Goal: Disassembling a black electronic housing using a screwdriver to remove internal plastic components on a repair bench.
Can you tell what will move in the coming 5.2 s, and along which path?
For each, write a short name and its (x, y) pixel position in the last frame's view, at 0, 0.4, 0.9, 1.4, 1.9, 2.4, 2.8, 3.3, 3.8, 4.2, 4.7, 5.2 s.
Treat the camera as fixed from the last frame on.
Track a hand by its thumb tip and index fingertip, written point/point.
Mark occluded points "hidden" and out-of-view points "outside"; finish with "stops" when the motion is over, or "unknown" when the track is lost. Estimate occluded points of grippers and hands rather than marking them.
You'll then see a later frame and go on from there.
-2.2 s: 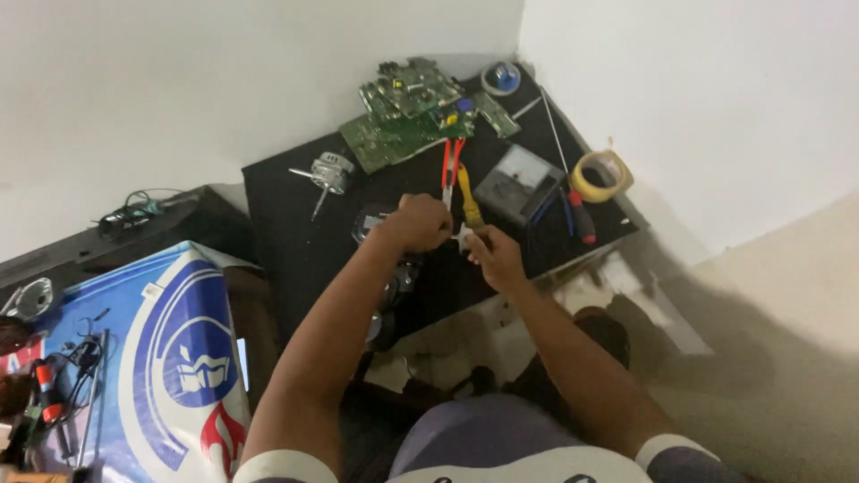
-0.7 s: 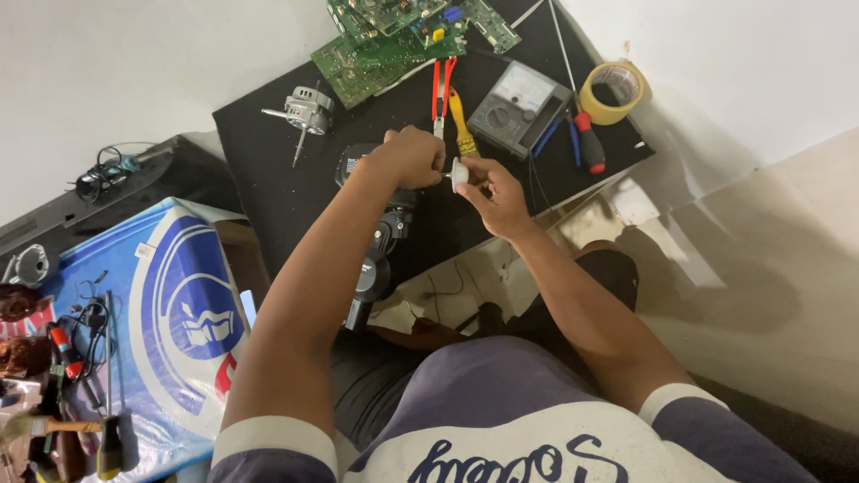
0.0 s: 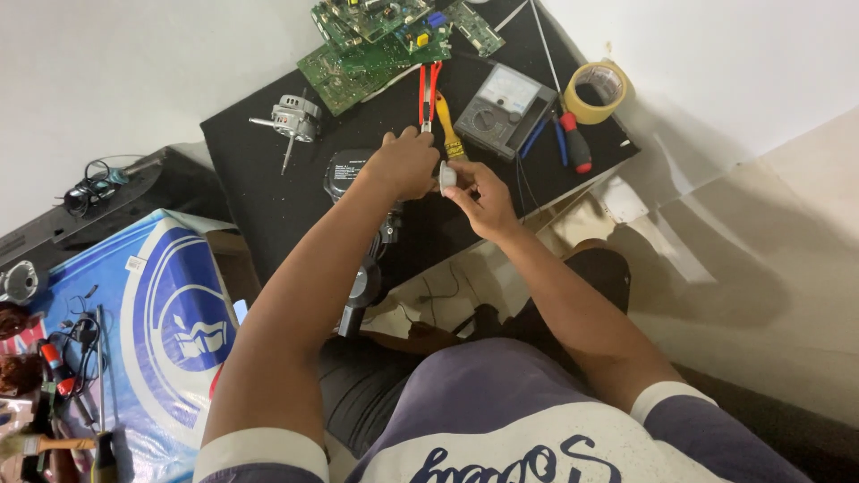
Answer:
left hand: (436, 183)/(428, 164) (436, 185)/(427, 167) (435, 189)/(429, 176) (434, 186)/(429, 182) (435, 186)/(429, 180) (434, 168)/(440, 167) (444, 150)/(445, 156) (448, 152)/(448, 146) (443, 147)/(434, 152) (447, 158)/(444, 155) (435, 178)/(440, 169) (428, 174)/(433, 178)
right hand: (442, 188)/(449, 165) (441, 184)/(448, 170) (449, 176)/(450, 180) (445, 177)/(451, 180) (445, 190)/(450, 162) (447, 191)/(447, 167) (450, 191)/(450, 165) (474, 169)/(465, 156) (458, 166)/(458, 170) (451, 184)/(454, 162) (462, 178)/(463, 177) (452, 181)/(455, 184)

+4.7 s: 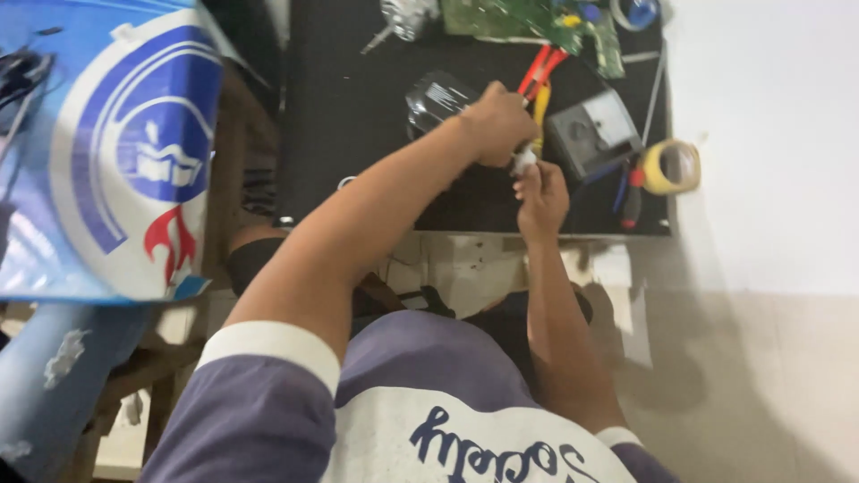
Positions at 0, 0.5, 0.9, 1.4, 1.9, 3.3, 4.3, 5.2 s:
left hand: (508, 151)/(516, 146) (511, 144)/(510, 150) (508, 145)/(506, 150) (508, 150)/(506, 152) (513, 150)/(508, 151) (512, 132)/(512, 141) (506, 137)/(514, 136) (500, 157)/(511, 141)
right hand: (534, 167)/(530, 166) (532, 164)/(525, 168) (531, 166)/(527, 166) (532, 168)/(530, 164) (525, 173)/(537, 151) (528, 166)/(526, 160) (518, 166)/(532, 149) (529, 159)/(528, 157)

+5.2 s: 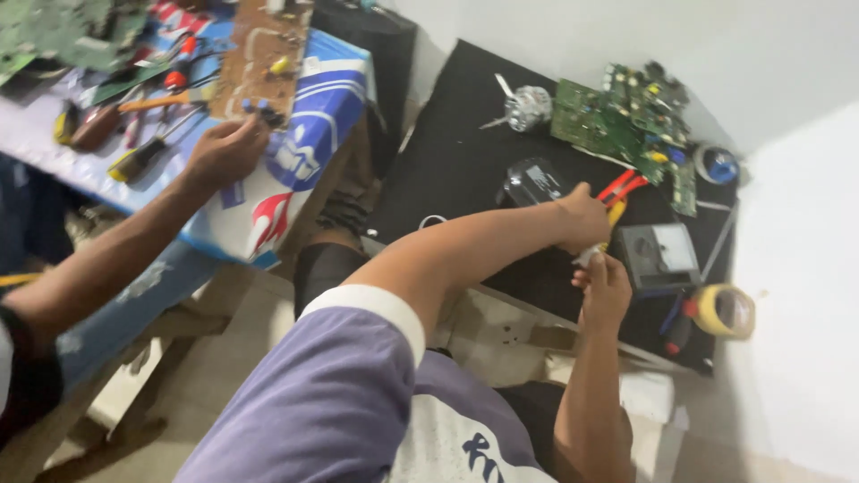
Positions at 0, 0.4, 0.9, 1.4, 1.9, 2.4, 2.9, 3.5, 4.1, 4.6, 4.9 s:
black fan motor housing: (534, 185) (531, 186) (531, 187) (527, 186) (532, 183) (532, 183) (533, 182) (550, 192) (548, 196) stops
left hand: (571, 246)/(584, 237) (572, 253)/(579, 242) (566, 254)/(569, 249) (565, 251)/(567, 247) (567, 250)/(571, 247) (568, 253)/(570, 250) (568, 249)/(566, 246) (536, 259)/(585, 205) unknown
right hand: (599, 256)/(596, 255) (585, 262)/(593, 256) (579, 265)/(595, 258) (591, 259)/(594, 258) (592, 257)/(591, 258) (587, 260)/(594, 254) (621, 266)/(622, 266) (651, 296)/(647, 298) (633, 308)/(629, 317) (538, 337)/(533, 336) (444, 346)/(450, 341)

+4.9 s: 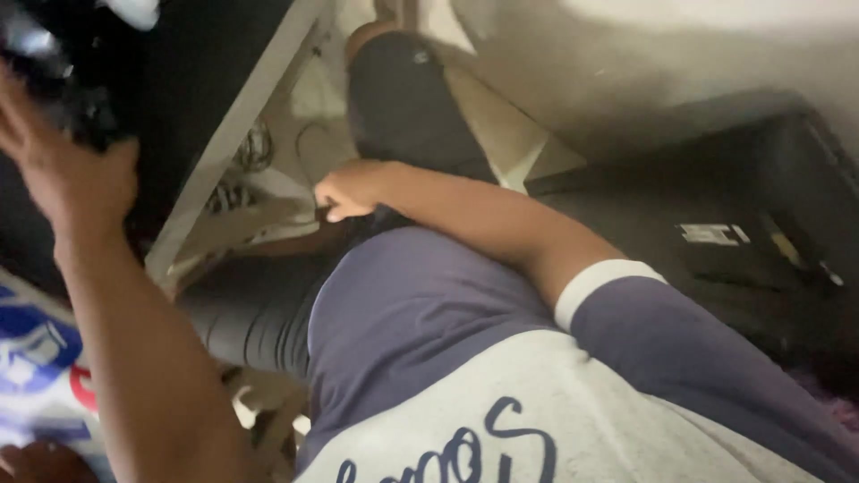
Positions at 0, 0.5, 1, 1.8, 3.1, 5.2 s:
black fan motor housing: (47, 54) (33, 64) (54, 105) (51, 104) (23, 81) (25, 94)
left hand: (125, 143)/(3, 67) (161, 188)/(25, 120) (172, 201)/(46, 148) (163, 201)/(42, 151) (111, 194)/(22, 115) (155, 178)/(22, 135)
right hand: (330, 218)/(328, 206) (333, 196)/(330, 183) (313, 63)/(309, 57) outside outside unknown

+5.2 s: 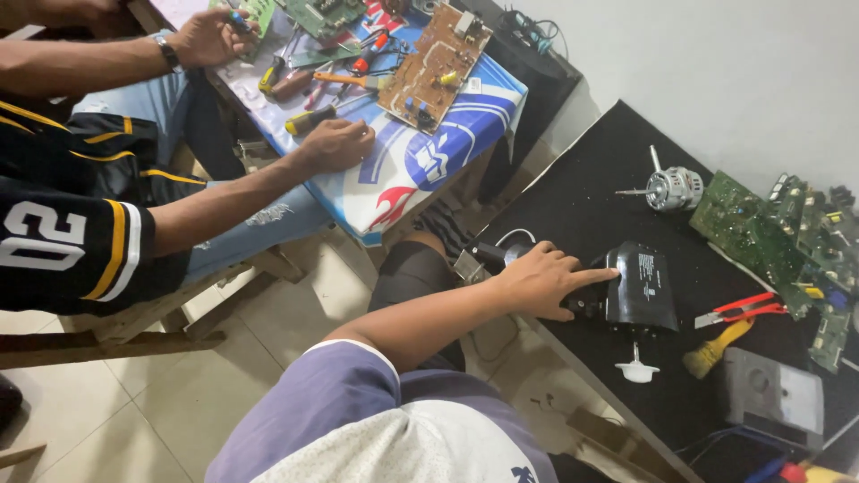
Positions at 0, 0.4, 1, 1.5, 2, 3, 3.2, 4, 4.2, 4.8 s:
left hand: (567, 315)/(615, 271) (557, 302)/(614, 272) (566, 294)/(614, 273) (554, 306)/(613, 276) (552, 305)/(612, 275) (561, 318)/(617, 276) stops

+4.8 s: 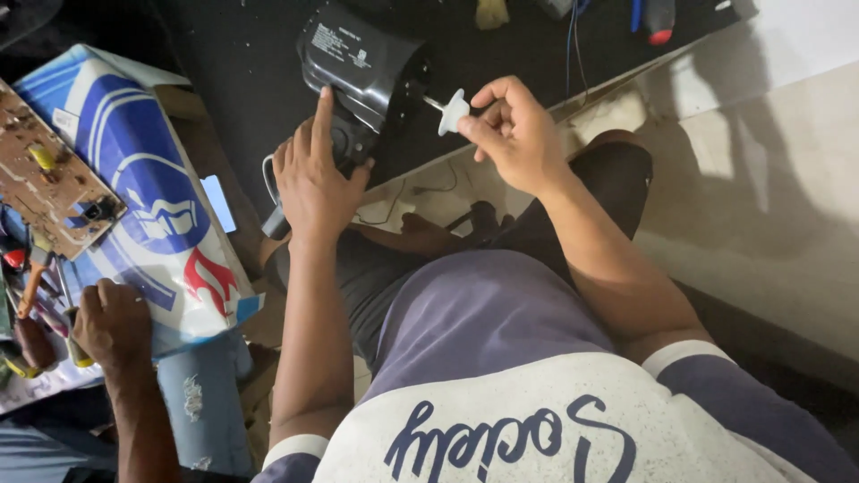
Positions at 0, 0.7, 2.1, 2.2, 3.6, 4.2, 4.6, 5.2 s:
black fan motor housing: (360, 62) (361, 63) (362, 65) (362, 60) (350, 54) (349, 51) (344, 55) (346, 59)
left hand: (363, 163)/(323, 94) (368, 168)/(323, 92) (368, 170)/(323, 94) (368, 170)/(323, 94) (435, 93)/(439, 97) (433, 111)/(436, 110) (433, 113)/(432, 109) (443, 108)/(437, 102)
right hand: (460, 125)/(474, 113) (449, 142)/(465, 84) (457, 164)/(458, 109) (456, 178)/(453, 144) (457, 112)/(465, 110) (456, 123)/(468, 111) (448, 130)/(468, 111) (444, 133)/(471, 111)

